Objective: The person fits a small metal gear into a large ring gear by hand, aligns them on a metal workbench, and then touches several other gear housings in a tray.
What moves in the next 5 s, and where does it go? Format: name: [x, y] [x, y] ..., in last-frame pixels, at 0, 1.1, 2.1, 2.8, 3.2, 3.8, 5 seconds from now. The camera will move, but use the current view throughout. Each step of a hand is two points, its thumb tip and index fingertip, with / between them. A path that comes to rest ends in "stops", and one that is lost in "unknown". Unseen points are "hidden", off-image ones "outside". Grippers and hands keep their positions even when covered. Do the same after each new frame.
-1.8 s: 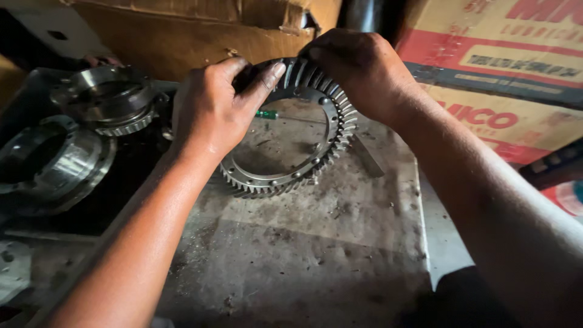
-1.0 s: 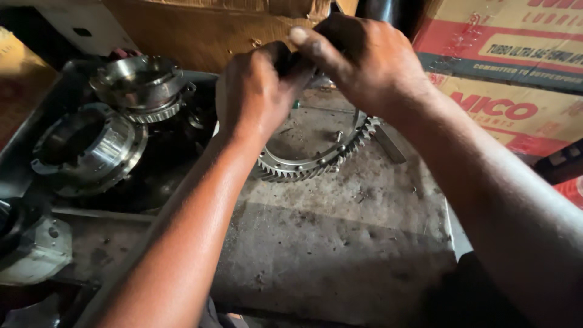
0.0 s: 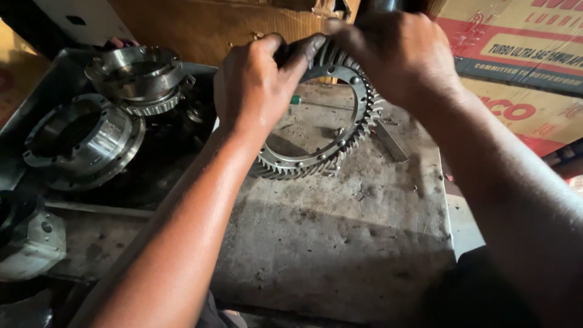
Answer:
left hand: [312, 52]/[282, 42] [297, 54]/[271, 69] [291, 42]/[252, 55] [307, 45]/[273, 46] [305, 42]/[271, 34] [302, 41]/[265, 39] [309, 45]/[281, 64]
right hand: [332, 32]/[363, 44] [313, 49]/[337, 28] [359, 48]/[348, 37] [342, 40]/[328, 25] [338, 35]/[323, 20] [346, 31]/[344, 24] [346, 37]/[336, 29]

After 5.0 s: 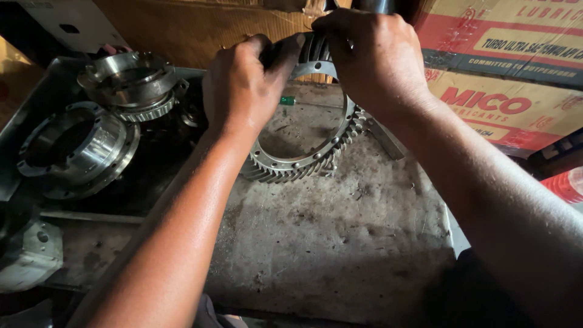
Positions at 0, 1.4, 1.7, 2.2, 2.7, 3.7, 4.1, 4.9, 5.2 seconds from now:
left hand: [297, 46]/[270, 66] [299, 34]/[263, 28] [295, 40]/[268, 63] [295, 39]/[275, 56] [294, 46]/[272, 57] [285, 45]/[251, 51] [278, 40]/[256, 61] [296, 52]/[267, 80] [305, 55]/[269, 52]
right hand: [334, 37]/[323, 29] [350, 42]/[343, 36] [342, 38]/[341, 30] [346, 41]/[336, 34] [341, 32]/[334, 24] unknown

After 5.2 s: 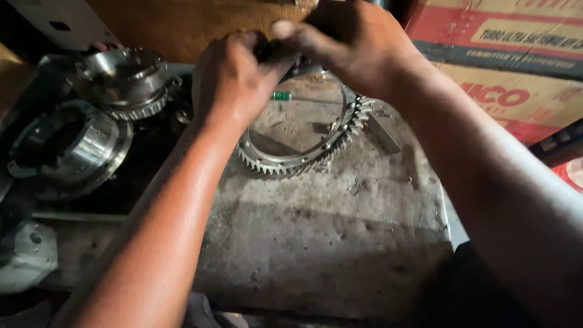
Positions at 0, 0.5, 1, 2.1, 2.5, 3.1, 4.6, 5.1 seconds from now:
left hand: [297, 51]/[261, 49] [290, 38]/[252, 40] [284, 47]/[252, 50] [270, 46]/[240, 40] [275, 39]/[251, 63] [269, 48]/[251, 54] [277, 32]/[243, 55] [277, 45]/[241, 43]
right hand: [301, 39]/[318, 34] [299, 23]/[311, 27] [308, 27]/[325, 38] [300, 22]/[324, 51] [304, 26]/[329, 51] [273, 38]/[294, 29] [304, 23]/[323, 37] [316, 15]/[337, 49]

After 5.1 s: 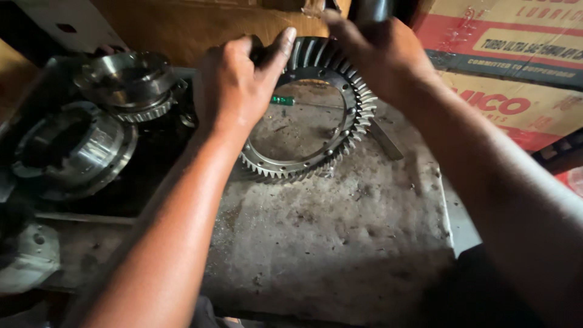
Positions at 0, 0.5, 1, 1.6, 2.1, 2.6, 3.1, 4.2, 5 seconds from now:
left hand: [286, 45]/[250, 43] [284, 37]/[253, 67] [286, 38]/[258, 68] [284, 40]/[260, 39] [289, 48]/[260, 47] [293, 40]/[266, 52] [285, 47]/[259, 51] [287, 41]/[254, 64] [291, 50]/[253, 37]
right hand: [327, 17]/[346, 50] [330, 19]/[359, 56] [324, 27]/[348, 55] [297, 34]/[313, 35] [291, 38]/[310, 31] [294, 25]/[309, 26] [293, 35]/[316, 41] [332, 28]/[352, 50] [313, 28]/[334, 28]

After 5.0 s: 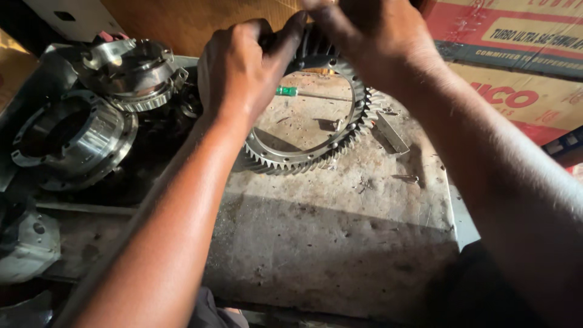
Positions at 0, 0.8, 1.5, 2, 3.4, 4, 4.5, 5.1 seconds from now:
large steel ring gear: [301, 97] [287, 101] [308, 101] [312, 103] [300, 98] [305, 99] [301, 99] [300, 99]
left hand: [296, 41]/[256, 28] [267, 24]/[242, 62] [314, 37]/[286, 60] [319, 43]/[286, 59] [295, 29]/[271, 65] [299, 48]/[263, 41] [310, 33]/[272, 43] [297, 36]/[274, 67]
right hand: [319, 16]/[340, 17] [334, 86]/[346, 79] [325, 78]/[334, 33] [334, 74]/[345, 32] [316, 69]/[342, 12] [336, 28]/[324, 9] [353, 31]/[336, 17] [351, 42]/[347, 30]

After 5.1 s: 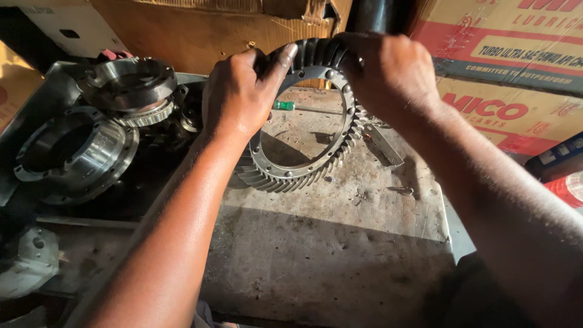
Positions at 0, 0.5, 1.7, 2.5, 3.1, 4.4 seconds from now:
large steel ring gear: [295, 114] [300, 114] [304, 113] [309, 119] [300, 116] [296, 118]
left hand: [292, 56]/[270, 84] [298, 59]/[271, 80] [309, 60]/[281, 68] [314, 61]/[290, 74] [306, 59]/[276, 83] [299, 62]/[276, 72]
right hand: [343, 61]/[339, 50] [353, 47]/[346, 43] [317, 36]/[335, 42] [306, 51]/[329, 50] [322, 47]/[342, 52] [308, 56]/[324, 47]

